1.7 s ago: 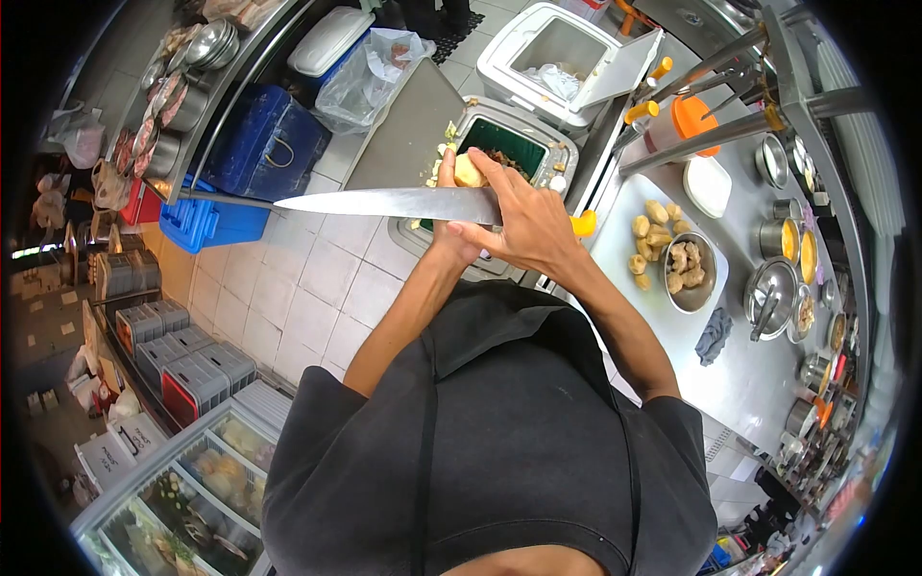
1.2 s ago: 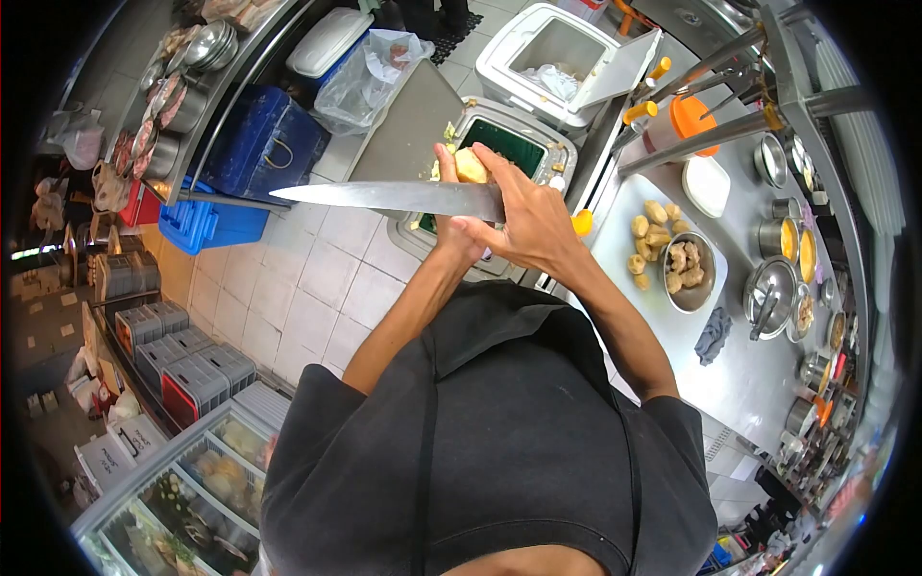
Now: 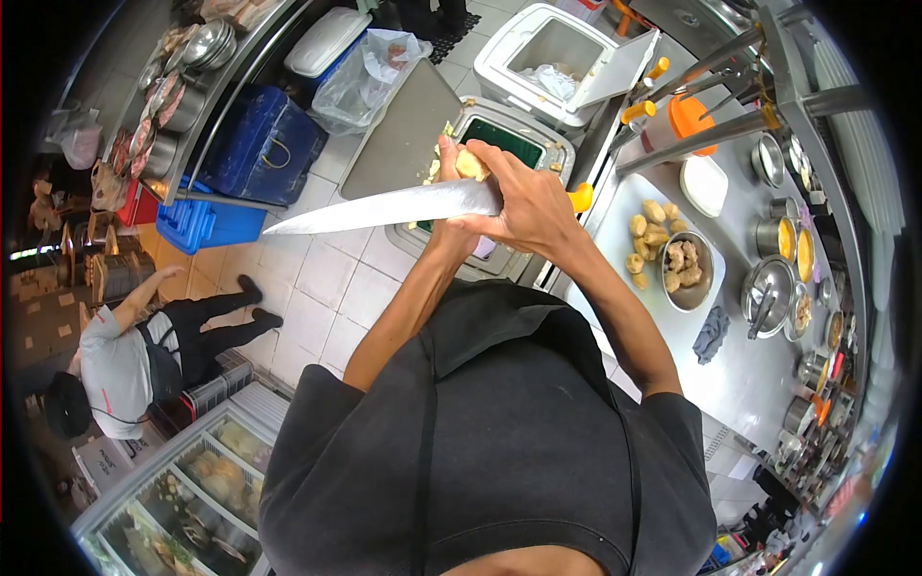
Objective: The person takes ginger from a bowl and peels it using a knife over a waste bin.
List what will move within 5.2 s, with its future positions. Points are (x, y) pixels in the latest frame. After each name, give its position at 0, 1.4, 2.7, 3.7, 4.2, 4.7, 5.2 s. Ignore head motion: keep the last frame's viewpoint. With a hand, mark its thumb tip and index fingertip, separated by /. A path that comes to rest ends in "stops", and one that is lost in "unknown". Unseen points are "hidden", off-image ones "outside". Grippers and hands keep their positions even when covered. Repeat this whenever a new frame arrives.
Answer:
long knife with yellow handle: (429, 203) (466, 133) (435, 188) (427, 179) (440, 162) (441, 202) (438, 203)
left hand: (434, 139)/(487, 149) (449, 132)/(478, 142) (453, 144)/(496, 145) (448, 146)/(480, 158) (436, 134)/(475, 145) (453, 145)/(481, 146) (478, 152)/(486, 154)
right hand: (453, 219)/(473, 142) (501, 138)/(511, 119) (457, 213)/(485, 128) (464, 204)/(485, 152) (475, 183)/(496, 132) (465, 225)/(479, 135) (465, 225)/(482, 135)

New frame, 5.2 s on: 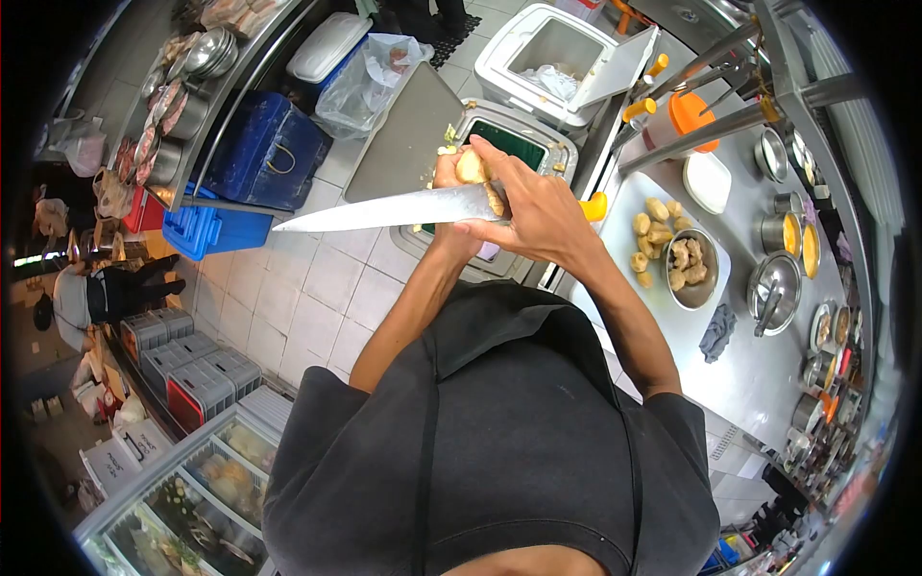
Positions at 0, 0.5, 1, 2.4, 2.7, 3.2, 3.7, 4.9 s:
long knife with yellow handle: (438, 206) (432, 204) (420, 185) (435, 178) (447, 181) (480, 133) (446, 195) (433, 198)
piece of ginger: (471, 170) (474, 168) (465, 161) (461, 204) (465, 207) (462, 182) stops
left hand: (476, 154)/(485, 156) (488, 167)/(483, 155) (466, 160)/(474, 156) (449, 166)/(461, 177) (459, 167)/(466, 184) (440, 146)/(476, 164) (449, 150)/(489, 153) (427, 150)/(476, 157)
right hand: (464, 227)/(480, 138) (463, 224)/(481, 142) (453, 211)/(475, 145) (492, 160)/(505, 120) (491, 149)/(506, 132) (495, 153)/(515, 156) (463, 213)/(485, 153) (457, 216)/(473, 153)

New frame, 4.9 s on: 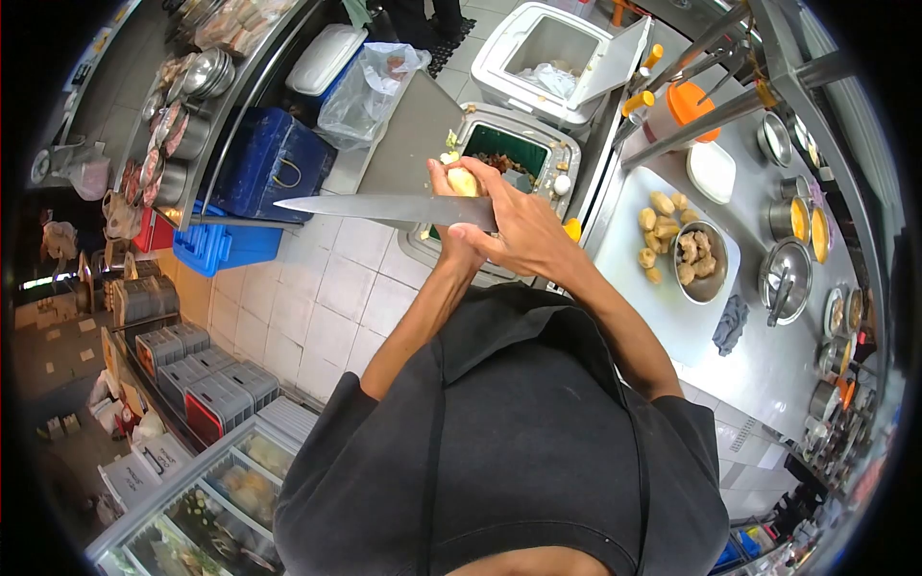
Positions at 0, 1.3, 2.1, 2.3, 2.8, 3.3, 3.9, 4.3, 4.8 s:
long knife with yellow handle: (432, 209) (427, 205) (493, 156) (481, 152) (433, 194) (425, 197) (429, 205) (425, 205) (438, 189)
piece of ginger: (462, 183) (470, 178) (465, 191) (464, 185) (468, 171) (463, 173) (468, 173) (467, 174) (474, 166)
left hand: (424, 161)/(474, 164) (488, 177)/(480, 174) (440, 159)/(474, 171) (434, 161)/(475, 174) (432, 159)/(476, 153) (435, 163)/(468, 164) (430, 156)/(471, 157) (434, 160)/(469, 164) (448, 157)/(479, 158)
right hand: (457, 226)/(469, 161) (456, 225)/(478, 169) (517, 148)/(531, 119) (490, 170)/(513, 136) (457, 221)/(479, 146) (449, 222)/(475, 149) (460, 226)/(478, 140) (458, 225)/(471, 152) (467, 212)/(485, 155)

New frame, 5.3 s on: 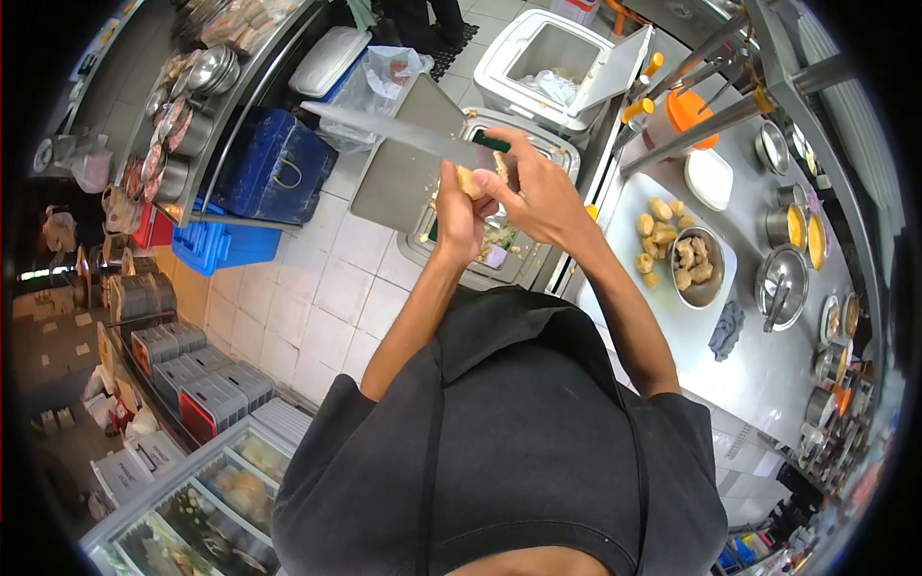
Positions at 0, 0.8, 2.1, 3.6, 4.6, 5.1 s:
long knife with yellow handle: (452, 150) (448, 201) (435, 216) (434, 204) (493, 157) (456, 201)
left hand: (448, 152)/(485, 158) (426, 174)/(469, 183) (436, 173)/(486, 167) (449, 162)/(478, 163) (451, 160)/(481, 182) (452, 162)/(498, 155)
right hand: (477, 174)/(496, 136) (464, 218)/(483, 159) (463, 235)/(486, 167) (460, 222)/(476, 160) (508, 152)/(530, 129) (476, 228)/(491, 156)

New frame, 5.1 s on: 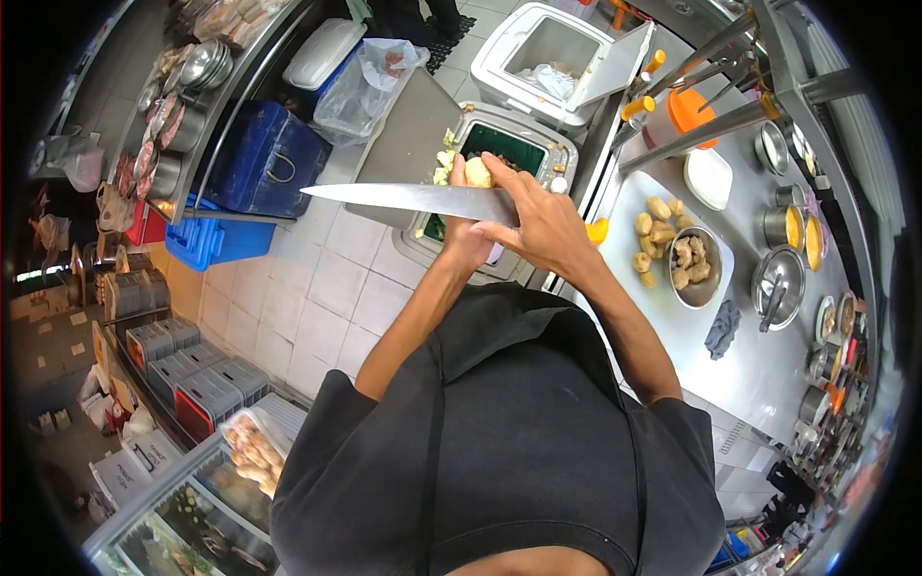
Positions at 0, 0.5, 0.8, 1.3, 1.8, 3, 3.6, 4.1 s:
long knife with yellow handle: (454, 202) (453, 206) (452, 201) (446, 195) (442, 184) (442, 199) (461, 129) (477, 153)
piece of ginger: (477, 174) (482, 178) (482, 175) (479, 169) (471, 163) (472, 164) (473, 190) (475, 200)
left hand: (450, 160)/(497, 154) (449, 168)/(503, 163) (453, 159)/(497, 157) (447, 146)/(491, 159) (438, 144)/(486, 150) (460, 153)/(478, 147) (452, 155)/(489, 183) (472, 203)/(490, 182)
right hand: (475, 230)/(490, 155) (479, 230)/(496, 158) (477, 227)/(497, 159) (470, 220)/(488, 149) (465, 212)/(481, 146) (465, 223)/(481, 145) (495, 154)/(509, 112) (508, 141)/(530, 110)

